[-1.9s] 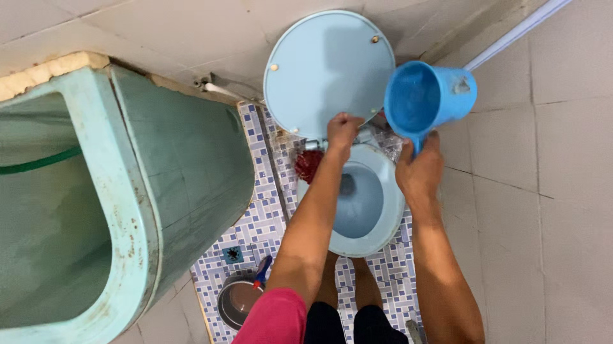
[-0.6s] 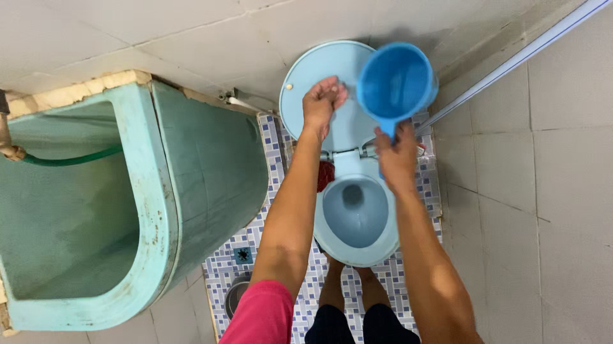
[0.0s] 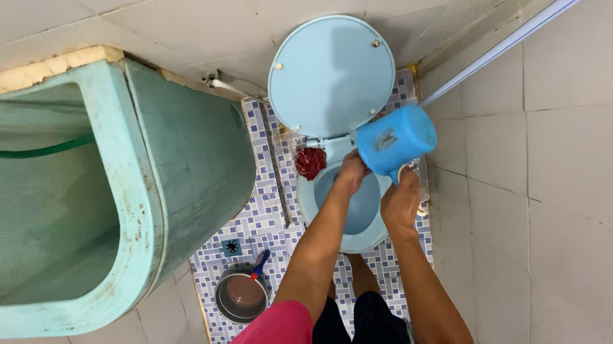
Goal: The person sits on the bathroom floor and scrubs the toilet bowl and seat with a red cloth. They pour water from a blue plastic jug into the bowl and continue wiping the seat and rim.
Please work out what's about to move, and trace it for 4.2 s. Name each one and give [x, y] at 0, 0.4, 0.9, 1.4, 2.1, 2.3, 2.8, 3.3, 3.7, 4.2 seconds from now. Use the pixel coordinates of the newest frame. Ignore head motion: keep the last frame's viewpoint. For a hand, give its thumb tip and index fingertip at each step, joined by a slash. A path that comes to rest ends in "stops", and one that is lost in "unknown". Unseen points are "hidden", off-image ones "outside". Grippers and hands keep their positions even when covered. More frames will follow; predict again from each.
blue plastic jug: [397, 140] [306, 129] [163, 146] [158, 153] [106, 191] [106, 191] hidden hidden hidden hidden
red cloth: [310, 162] [310, 162] [310, 162] [310, 162] [315, 166] [323, 182] [318, 173] [318, 169] [310, 172] [311, 158]
left hand: [368, 151]/[376, 148] [317, 156]/[323, 151] [239, 166]/[245, 161] [241, 175]/[246, 170] [297, 177]/[297, 173] [311, 180]/[307, 175] [324, 187]/[314, 177] [325, 191]/[314, 182] [304, 191]/[308, 180] [311, 195]/[305, 183]
right hand: [394, 184]/[403, 169] [299, 199]/[304, 175] [128, 233]/[129, 222] [123, 233]/[134, 213] [304, 185]/[307, 164] [321, 188]/[318, 183] [323, 180]/[324, 174] [326, 182]/[327, 180] [316, 199]/[313, 196] [317, 188]/[318, 184]

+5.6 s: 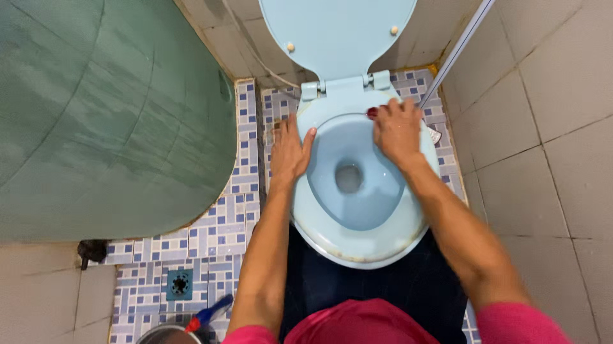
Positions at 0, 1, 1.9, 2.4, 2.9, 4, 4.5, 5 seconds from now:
red cloth: [375, 114] [395, 107] [389, 202] [392, 186] [350, 233] [314, 225] [295, 212] [310, 223]
left hand: [313, 132]/[290, 116] [316, 137]/[294, 110] [310, 143]/[298, 118] [307, 150]/[297, 126] [305, 152]/[296, 127] [305, 154]/[301, 134] stops
right hand: [376, 123]/[378, 115] [400, 119]/[404, 115] [389, 197]/[394, 197] [386, 195]/[391, 194] [361, 229]/[368, 231] [313, 226]/[318, 222] [299, 227]/[302, 218] [308, 238]/[306, 225]

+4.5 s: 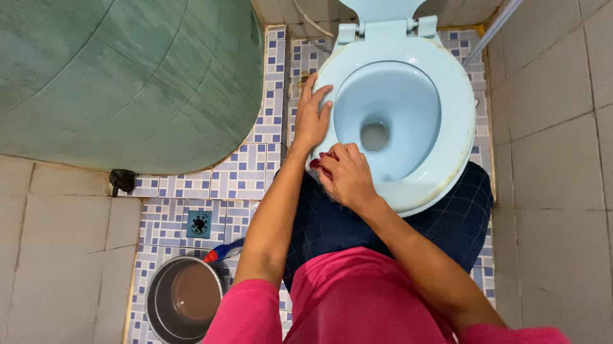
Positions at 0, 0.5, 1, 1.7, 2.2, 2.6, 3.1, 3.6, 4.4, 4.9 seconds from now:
red cloth: [323, 163] [337, 177] [355, 195] [340, 180] [357, 182] [365, 185] [405, 183] [412, 176] [505, 139] [569, 158]
light blue toilet seat: [391, 124] [391, 124] [391, 124] [391, 124] [391, 124] [391, 124] [409, 105] [423, 105] [478, 102] [568, 99]
left hand: [330, 102]/[332, 85] [330, 101]/[331, 84] [329, 102]/[331, 86] [327, 102]/[330, 88] [327, 105]/[329, 95] [350, 158]/[350, 147] [375, 164]/[366, 154] [382, 165]/[371, 151] [390, 160]/[418, 130] [442, 136]/[469, 117]
right hand: [327, 180]/[330, 170] [333, 193]/[333, 178] [345, 200]/[345, 189] [337, 194]/[337, 176] [346, 190]/[347, 174] [359, 195]/[360, 179] [392, 194]/[401, 189] [394, 195]/[399, 189] [465, 156]/[483, 147] [520, 151]/[544, 149]

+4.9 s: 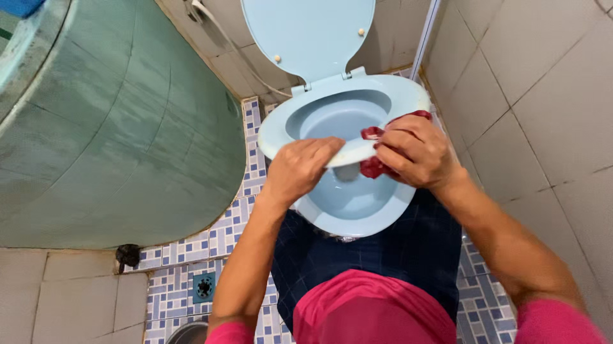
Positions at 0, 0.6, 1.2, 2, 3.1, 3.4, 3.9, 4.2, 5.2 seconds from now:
red cloth: [377, 155] [377, 154] [444, 97] [458, 88] [436, 69] [436, 86] [420, 68] [417, 85] [481, 57]
light blue toilet seat: [343, 120] [398, 96] [440, 72] [482, 37] [507, 9] outside [490, 24] [519, 10] [446, 36]
left hand: [327, 159]/[338, 142] [330, 153]/[346, 132] [374, 136]/[378, 108] [369, 124]/[384, 105] [380, 108]/[385, 93] [391, 102]/[395, 91] [380, 94]/[382, 86] [393, 89]/[393, 85] [368, 97]/[373, 82]
right hand: [350, 157]/[355, 152] [378, 143]/[397, 137] [437, 98]/[439, 79] [446, 81]/[439, 89] [443, 66]/[435, 66] [453, 73]/[438, 75] [424, 69]/[427, 66] [418, 79]/[412, 78] [481, 45]/[475, 47]

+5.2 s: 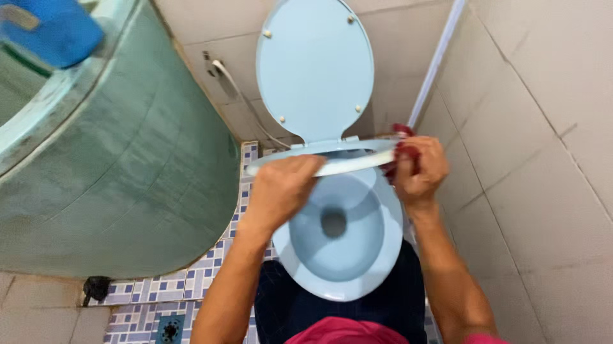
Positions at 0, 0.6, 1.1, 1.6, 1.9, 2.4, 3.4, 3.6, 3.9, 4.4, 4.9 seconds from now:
red cloth: [403, 155] [319, 177] [277, 191] [261, 185] [279, 184] [268, 185] [299, 186] [296, 184] [287, 187] [277, 193] [275, 191]
light blue toilet seat: [330, 160] [326, 167] [297, 170] [311, 164] [315, 170] [316, 173] [320, 181] [323, 181] [320, 183] [337, 184] [338, 183]
left hand: [316, 176]/[317, 166] [296, 183]/[297, 173] [314, 205]/[276, 173] [278, 191]/[242, 179] [287, 191]/[273, 173] [283, 191]/[267, 172] [277, 168]/[296, 165] [279, 167]/[295, 164] [274, 174]/[286, 169] [263, 179]/[273, 178] [261, 180]/[274, 179]
right hand: [401, 146]/[400, 146] [322, 177]/[325, 173] [276, 202]/[274, 168] [303, 168]/[323, 168] [312, 177]/[330, 178] [316, 181]/[344, 177] [331, 196]/[360, 194] [327, 198]/[359, 195] [317, 200]/[349, 193] [330, 198]/[363, 189] [324, 206]/[354, 196]

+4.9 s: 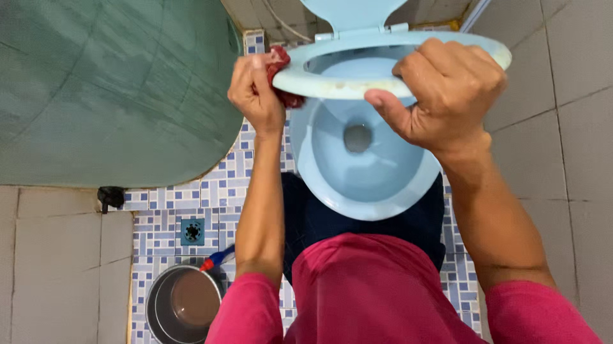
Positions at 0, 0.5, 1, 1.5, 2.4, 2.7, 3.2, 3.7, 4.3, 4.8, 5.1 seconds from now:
red cloth: [282, 76] [308, 91] [262, 65] [299, 68] [301, 165] [305, 145] [327, 209] [413, 92] [436, 133] [423, 97] [409, 36]
light blue toilet seat: [388, 65] [390, 75] [371, 82] [378, 123] [372, 141] [372, 141] [372, 141] [370, 129] outside outside outside
left hand: [261, 55]/[280, 56] [292, 84]/[305, 90] [243, 46]/[262, 53] [306, 52]/[303, 55] [342, 153]/[337, 155] [286, 125]/[298, 120] [301, 189]/[287, 167] [381, 221]/[372, 182] outside unknown
right hand: [373, 100]/[410, 87] [362, 101]/[403, 92] [347, 147]/[388, 121] [362, 207]/[389, 186] [356, 216]/[362, 193] [298, 168]/[314, 121] [343, 223]/[330, 193] [420, 111]/[441, 74] [436, 143]/[464, 117] [423, 105]/[447, 78] [414, 41]/[433, 32]

